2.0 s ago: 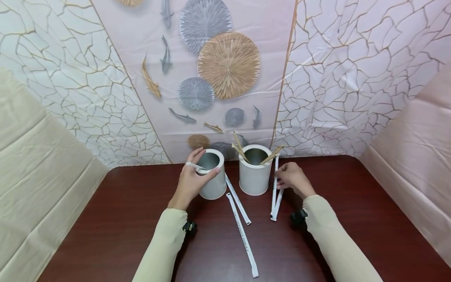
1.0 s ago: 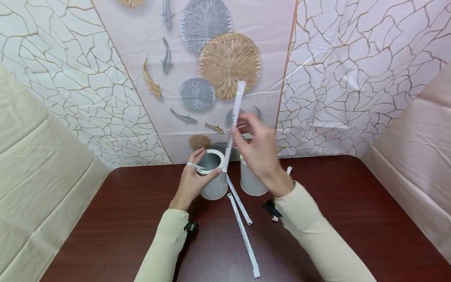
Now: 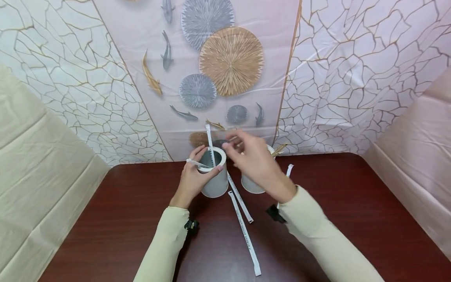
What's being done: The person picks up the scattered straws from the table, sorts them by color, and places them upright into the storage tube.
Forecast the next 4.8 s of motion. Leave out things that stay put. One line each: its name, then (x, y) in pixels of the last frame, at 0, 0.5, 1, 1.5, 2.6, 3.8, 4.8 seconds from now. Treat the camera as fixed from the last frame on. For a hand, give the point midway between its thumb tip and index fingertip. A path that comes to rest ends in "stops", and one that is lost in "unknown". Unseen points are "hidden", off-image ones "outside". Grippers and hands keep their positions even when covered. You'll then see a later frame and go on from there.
white paper-wrapped straw: (288, 172) (288, 172) (285, 194) (286, 194) (285, 126) (200, 159) (200, 159)
right hand: (228, 142) (295, 152) (287, 186) (289, 187) (285, 131) (214, 149) (240, 189)

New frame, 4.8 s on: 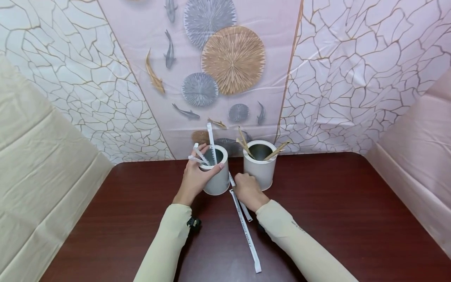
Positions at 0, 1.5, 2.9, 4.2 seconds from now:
white paper-wrapped straw: (240, 197) (222, 121) (202, 151) (202, 151)
white paper-wrapped straw: (245, 230) (245, 230) (245, 230) (241, 200)
right hand: (241, 187) (228, 125) (254, 178) (246, 190)

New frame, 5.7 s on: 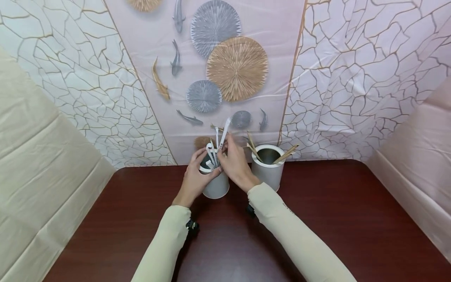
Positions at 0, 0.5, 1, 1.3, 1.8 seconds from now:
white paper-wrapped straw: (222, 142) (218, 149) (216, 151) (219, 149) (219, 149)
right hand: (225, 146) (226, 144) (222, 147) (227, 150) (243, 167)

